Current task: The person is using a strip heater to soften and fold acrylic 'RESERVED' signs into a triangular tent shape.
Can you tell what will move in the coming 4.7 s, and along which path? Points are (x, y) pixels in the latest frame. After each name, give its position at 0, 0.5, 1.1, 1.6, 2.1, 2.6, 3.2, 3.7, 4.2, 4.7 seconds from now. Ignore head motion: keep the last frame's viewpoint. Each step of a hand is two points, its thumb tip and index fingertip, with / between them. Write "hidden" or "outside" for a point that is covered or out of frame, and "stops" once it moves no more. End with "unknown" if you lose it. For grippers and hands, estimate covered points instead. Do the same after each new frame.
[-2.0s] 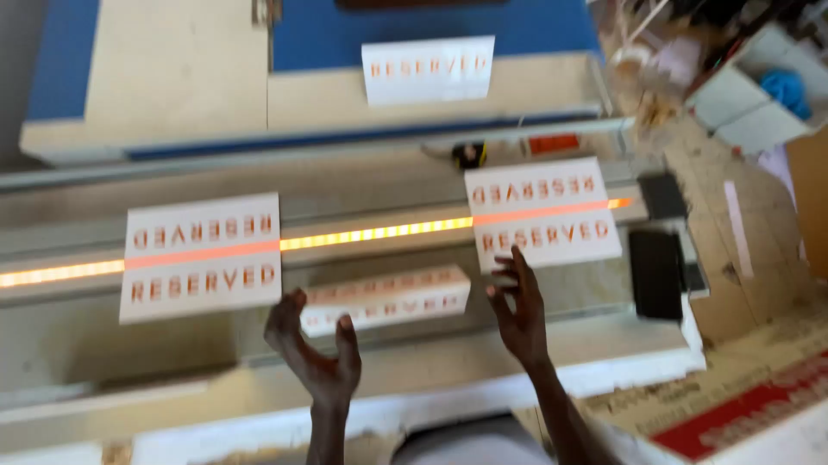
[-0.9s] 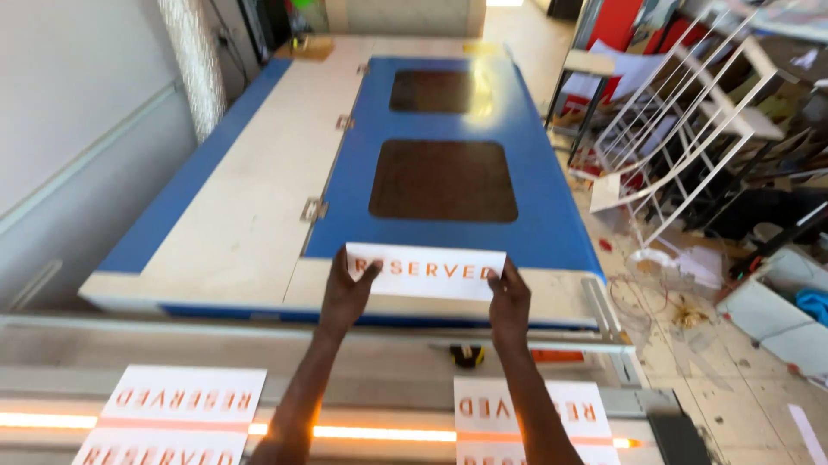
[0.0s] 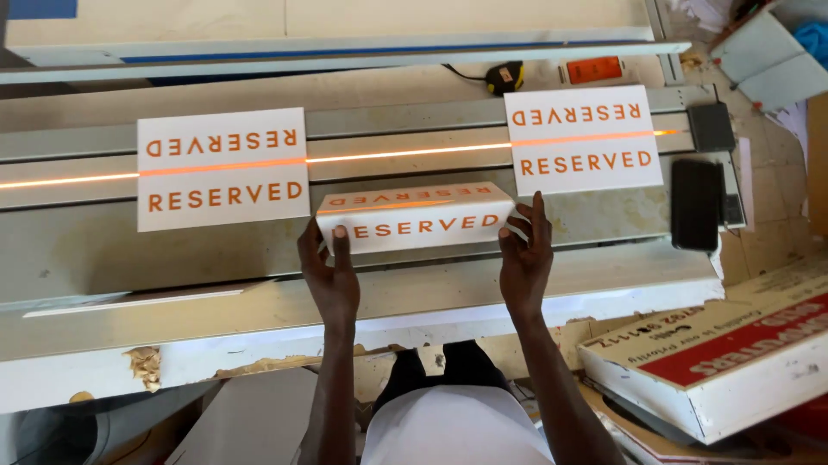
folded white RESERVED tent sign: (417, 218) (409, 214) (414, 215) (412, 218) (415, 217) (413, 221) (416, 221) (414, 222) (506, 232) (613, 242)
left hand: (342, 227)/(320, 212) (337, 215)/(319, 232) (330, 204)/(342, 222) (333, 207)/(336, 211) (337, 208)/(344, 219) (334, 210)/(341, 214) (337, 223)/(345, 253) (363, 232)/(329, 222) (474, 285)/(411, 247) (594, 285)/(546, 235)
right hand: (505, 229)/(536, 196) (508, 224)/(501, 207) (508, 211)/(491, 226) (509, 202)/(483, 213) (510, 203)/(495, 226) (508, 203)/(487, 220) (531, 217)/(523, 204) (516, 229)/(517, 202) (633, 230)/(623, 214) (710, 237)/(703, 226)

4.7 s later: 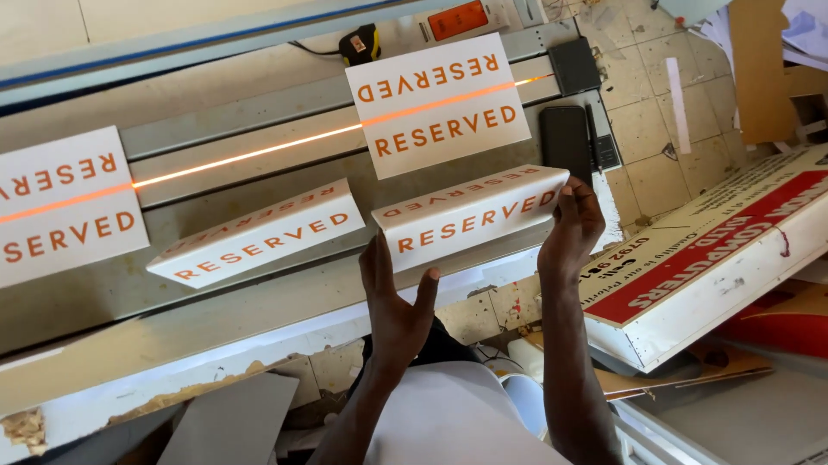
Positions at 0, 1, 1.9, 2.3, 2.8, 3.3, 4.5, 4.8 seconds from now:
folded white RESERVED tent sign: (261, 236) (261, 236) (210, 153) (243, 132) (246, 127) (248, 128) (233, 127) (231, 128)
left hand: (434, 270)/(378, 226) (401, 291)/(355, 258) (73, 235)/(88, 231) (127, 178)/(135, 180) (125, 176)/(138, 173) (125, 177)/(140, 168) (129, 179)/(142, 174) (122, 182)/(133, 172)
right hand: (564, 192)/(556, 182) (575, 231)/(577, 220) (316, 124)/(311, 118) (343, 124)/(343, 125) (346, 128)/(339, 121) (349, 126)/(337, 127) (325, 126)/(303, 119) (332, 130)/(311, 127)

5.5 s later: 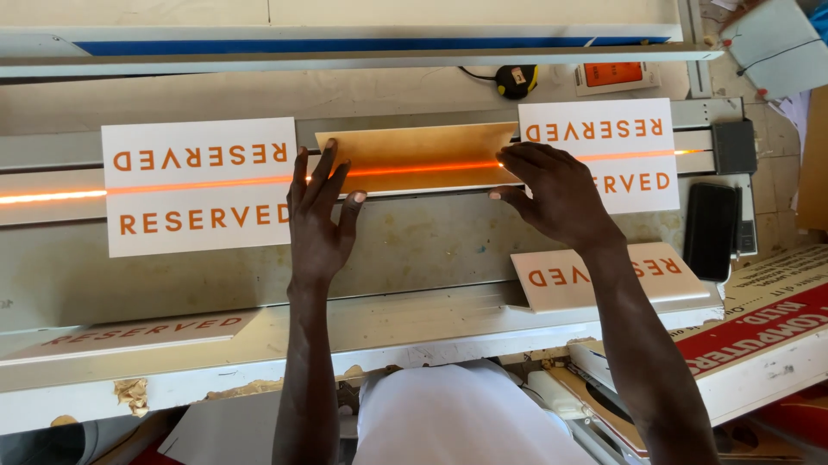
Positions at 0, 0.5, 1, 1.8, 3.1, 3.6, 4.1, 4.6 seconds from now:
left hand: (362, 190)/(350, 164) (368, 188)/(317, 142) (352, 196)/(271, 155) (373, 187)/(333, 136) (296, 211)/(255, 192) stops
right hand: (497, 189)/(495, 159) (460, 190)/(445, 131) (465, 198)/(446, 139) (459, 203)/(445, 129) (457, 213)/(447, 125) (460, 216)/(447, 125) (454, 214)/(445, 123) (453, 215)/(444, 121)

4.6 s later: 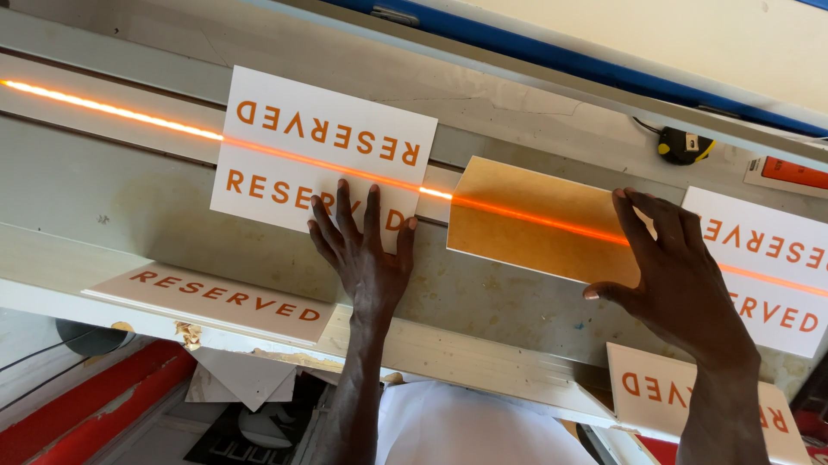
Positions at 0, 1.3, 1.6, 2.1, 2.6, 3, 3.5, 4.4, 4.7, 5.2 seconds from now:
left hand: (409, 219)/(373, 186) (404, 223)/(381, 194) (404, 222)/(381, 194) (401, 224)/(380, 197) (398, 225)/(379, 202) (395, 226)/(377, 203) (384, 223)/(366, 200) (314, 232)/(303, 192) (248, 185)/(232, 154) (399, 212)/(392, 188)

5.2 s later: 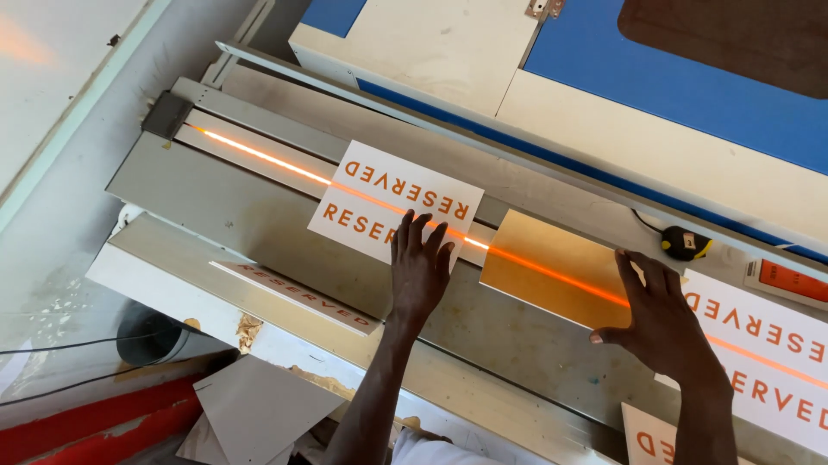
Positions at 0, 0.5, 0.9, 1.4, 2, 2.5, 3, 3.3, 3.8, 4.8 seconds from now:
folded white RESERVED tent sign: (653, 439) (653, 439) (653, 439) (653, 439) (653, 439) (653, 439) (653, 439) (653, 439) (653, 439) outside
folded white RESERVED tent sign: (569, 274) (569, 275) (564, 275) (568, 274) (581, 284) (552, 321) (537, 343) (540, 349) (559, 340) (580, 319)
left hand: (446, 245)/(444, 227) (465, 258)/(463, 236) (465, 258)/(462, 235) (514, 292)/(497, 227) (525, 303)/(563, 247) (501, 337)/(535, 288) (487, 351)/(516, 316) (463, 328)/(444, 284) (483, 355)/(474, 302) (511, 360)/(484, 291)
right hand: (591, 338)/(620, 252) (590, 338)/(621, 251) (590, 341)/(620, 251) (588, 338)/(620, 252) (597, 331)/(617, 263) (569, 362)/(587, 305) (568, 377)/(575, 337) (578, 383)/(579, 356) outside/(717, 441) outside/(710, 419)

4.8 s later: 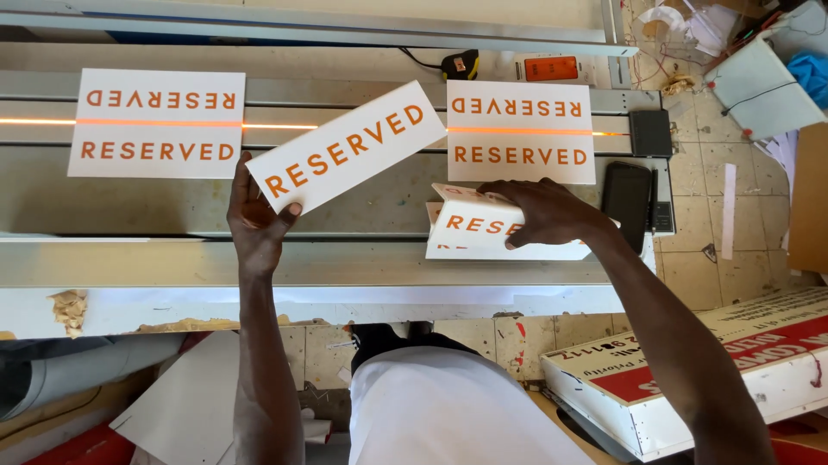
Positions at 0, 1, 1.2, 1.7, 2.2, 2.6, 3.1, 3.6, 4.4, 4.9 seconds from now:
folded white RESERVED tent sign: (515, 225) (459, 205) (393, 185) (344, 189) (328, 187) (338, 190) (341, 192) (340, 193) (326, 194) (323, 193)
folded white RESERVED tent sign: (347, 150) (343, 193) (285, 202) (250, 207) hidden hidden hidden hidden hidden hidden
left hand: (298, 208)/(245, 155) (292, 225)/(276, 179) (284, 221)/(277, 183) (254, 227)/(247, 169) (267, 198)/(248, 164) (258, 197)/(243, 160) (273, 221)/(239, 154) (271, 212)/(237, 153) (298, 227)/(303, 159) (311, 219)/(341, 157)
right hand: (512, 246)/(484, 191) (465, 241)/(426, 165) (394, 207)/(350, 154) (337, 209)/(308, 168) (309, 207)/(296, 164) (375, 205)/(408, 150) (377, 225)/(397, 151) (376, 227)/(400, 167) (401, 233)/(403, 169) (402, 235)/(404, 167)

